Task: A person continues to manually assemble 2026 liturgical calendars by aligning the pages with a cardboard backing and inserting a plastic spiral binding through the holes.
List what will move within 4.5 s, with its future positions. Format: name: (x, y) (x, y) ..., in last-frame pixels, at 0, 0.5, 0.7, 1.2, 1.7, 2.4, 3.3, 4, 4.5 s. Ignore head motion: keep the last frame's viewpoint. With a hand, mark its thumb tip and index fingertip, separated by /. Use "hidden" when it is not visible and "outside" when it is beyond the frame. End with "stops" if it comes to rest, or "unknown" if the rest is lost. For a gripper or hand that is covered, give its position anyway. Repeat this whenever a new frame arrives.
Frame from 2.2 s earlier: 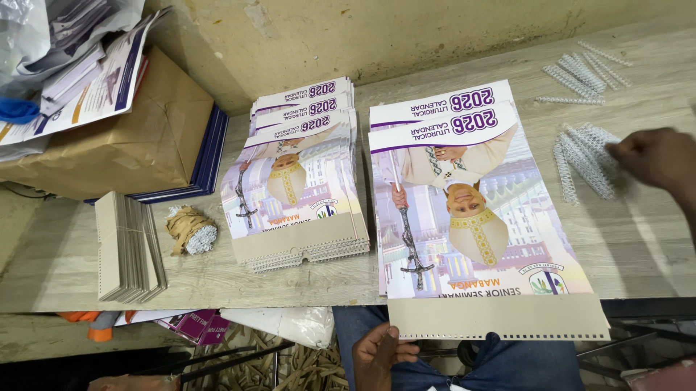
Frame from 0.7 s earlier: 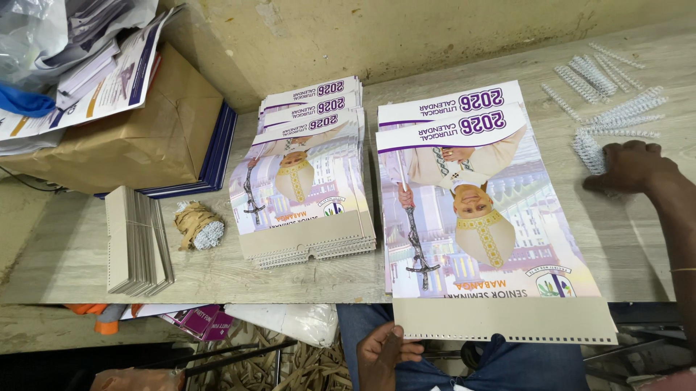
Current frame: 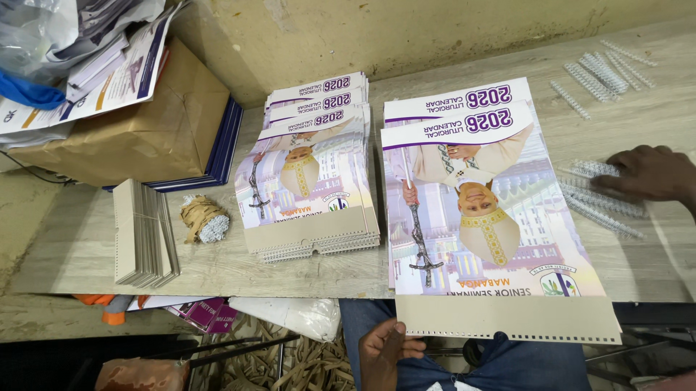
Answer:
bunch of white spiral bindings: (598, 204) (616, 190) (616, 190) (616, 190) (616, 190) (616, 190) (594, 189) (596, 191) (578, 191)
small bunch of white spiral bindings: (598, 169) (603, 162) (635, 140) (664, 128) outside (662, 143) hidden outside (679, 119)
left hand: (404, 330)/(407, 338) (402, 333)/(408, 326) (401, 332)/(407, 324) (402, 328)/(409, 321) (403, 331)/(408, 324) (389, 326)/(396, 328) (640, 225)/(629, 183) (470, 278)/(472, 273) (350, 332)/(360, 344)
right hand: (585, 186)/(605, 171) (599, 174)/(605, 169) (644, 128)/(651, 115) (674, 120)/(656, 133) (661, 149)/(680, 157) (652, 163)/(687, 130) (695, 96)/outside outside (559, 201)/(589, 196)

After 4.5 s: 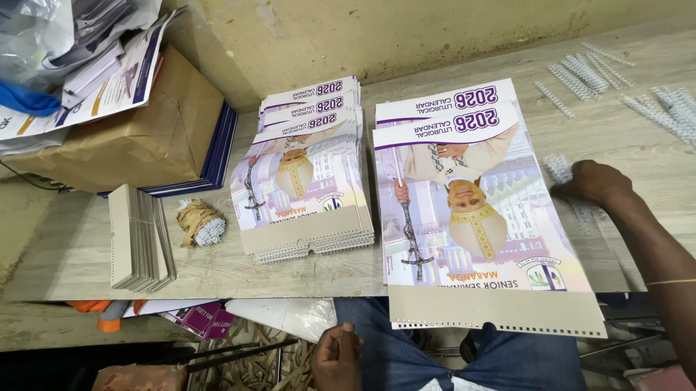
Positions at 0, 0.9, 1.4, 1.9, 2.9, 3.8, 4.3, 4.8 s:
white spiral binding: hidden hidden hidden (479, 285) (496, 293) (434, 329) (438, 325) (444, 319)
bunch of white spiral bindings: (568, 187) (590, 166) (578, 164) (597, 162) stops
left hand: (347, 329)/(357, 341) (402, 319)/(408, 323) (401, 318)/(410, 316) (409, 317)/(418, 326) (402, 316)/(414, 320) (405, 315)/(414, 327) (419, 331)/(425, 316) (420, 321)/(425, 323)
right hand: (549, 197)/(578, 191) (643, 145)/(646, 153) (563, 170)/(593, 172) (513, 311)/(493, 304) (500, 325)/(499, 280) (431, 351)/(415, 334) (439, 346)/(425, 324) (452, 322)/(446, 344)

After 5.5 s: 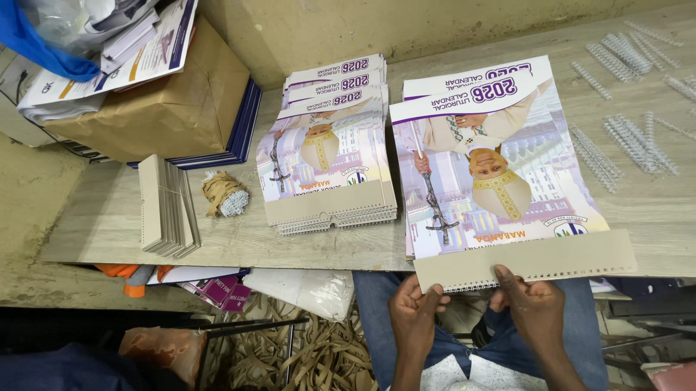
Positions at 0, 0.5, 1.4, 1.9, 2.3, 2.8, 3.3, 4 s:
white spiral binding: (462, 288) (465, 283) (440, 286) (448, 287) stops
white spiral binding: hidden hidden hidden (577, 285) (567, 285) (556, 270) (563, 282) (563, 286)
left hand: (440, 291)/(436, 279) (435, 283)/(433, 278) (446, 284)/(461, 298) (501, 277)/(513, 290) (500, 276)/(511, 293) (524, 287)/(515, 278) (525, 284)/(518, 297) (521, 283)/(530, 300)
right hand: (498, 275)/(528, 310) (503, 283)/(493, 289) (687, 140)/(693, 155) (536, 293)/(532, 307) (537, 296)/(533, 316) (543, 294)/(581, 327) (542, 297)/(526, 295) (549, 287)/(533, 309)

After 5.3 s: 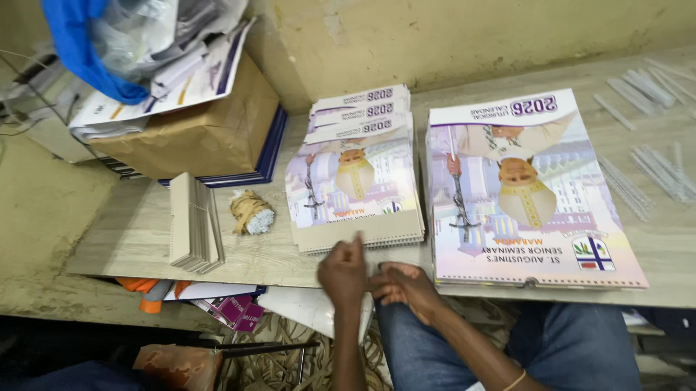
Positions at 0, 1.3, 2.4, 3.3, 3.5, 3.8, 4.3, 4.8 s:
2026 calendar page set: (524, 195) (541, 193) (530, 223) (533, 217) (532, 218) (533, 219) stops
punched cardboard strip: hidden hidden (658, 224) (560, 313) (555, 313) (554, 316) (557, 312) (560, 310)
bunch of white spiral bindings: (663, 172) (663, 172) (663, 172) (663, 172) (663, 172) (660, 170) (671, 164) (648, 182)
left hand: (359, 243)/(360, 267) (450, 310)/(484, 320) (453, 310)/(457, 307) (449, 324)/(455, 319) (448, 323)/(448, 316) (446, 325)/(450, 323) (450, 323)/(452, 319) (454, 322)/(460, 326)
right hand: (386, 275)/(379, 272) (582, 279)/(558, 313) (694, 310)/(682, 245) (628, 306)/(604, 264) (673, 162)/(666, 156) (663, 150)/outside (666, 128)/(672, 134) (640, 171)/(650, 180)

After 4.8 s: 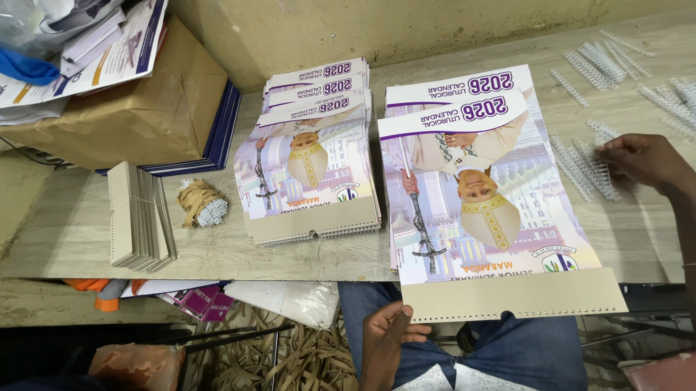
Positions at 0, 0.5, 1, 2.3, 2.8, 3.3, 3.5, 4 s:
white spiral binding: hidden hidden hidden hidden hidden (584, 189) (584, 189) (594, 177)
bunch of white spiral bindings: (598, 165) (615, 144) (650, 130) stops
right hand: (593, 153)/(601, 162) (621, 149)/(623, 147) (555, 170)/(574, 170) (584, 173)/(602, 178) (588, 156)/(592, 153) (622, 169)/(629, 168) (615, 181)/(619, 181) (597, 207)/(589, 208)

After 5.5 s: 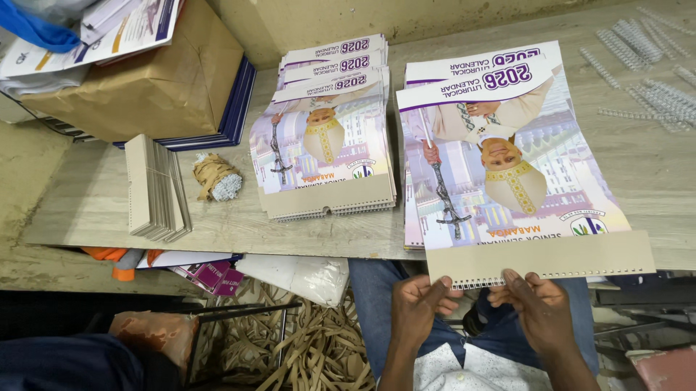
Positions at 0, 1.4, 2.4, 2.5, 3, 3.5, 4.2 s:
2026 calendar page set: (513, 172) (493, 170) (498, 170) (488, 169) (492, 171) (501, 177) (403, 45)
punched cardboard strip: (539, 261) (500, 259) (504, 256) (495, 253) (492, 257) (505, 266) outside
white spiral binding: (478, 282) (439, 276) (444, 277) (439, 273) (434, 275) (444, 282) (261, 46)
white spiral binding: hidden (644, 225) (560, 275) (552, 271) (544, 277) (554, 286) outside
left hand: (449, 283)/(453, 296) (472, 276)/(477, 288) (512, 274)/(515, 283) (512, 273)/(515, 281) (509, 273)/(511, 285) (458, 283)/(458, 293) (230, 46)/(239, 64)
right hand: (508, 279)/(501, 290) (626, 226)/(608, 219) (543, 276)/(525, 295) (539, 270)/(525, 289) (578, 272)/(570, 278) (562, 285)/(548, 300) outside/(373, 56)

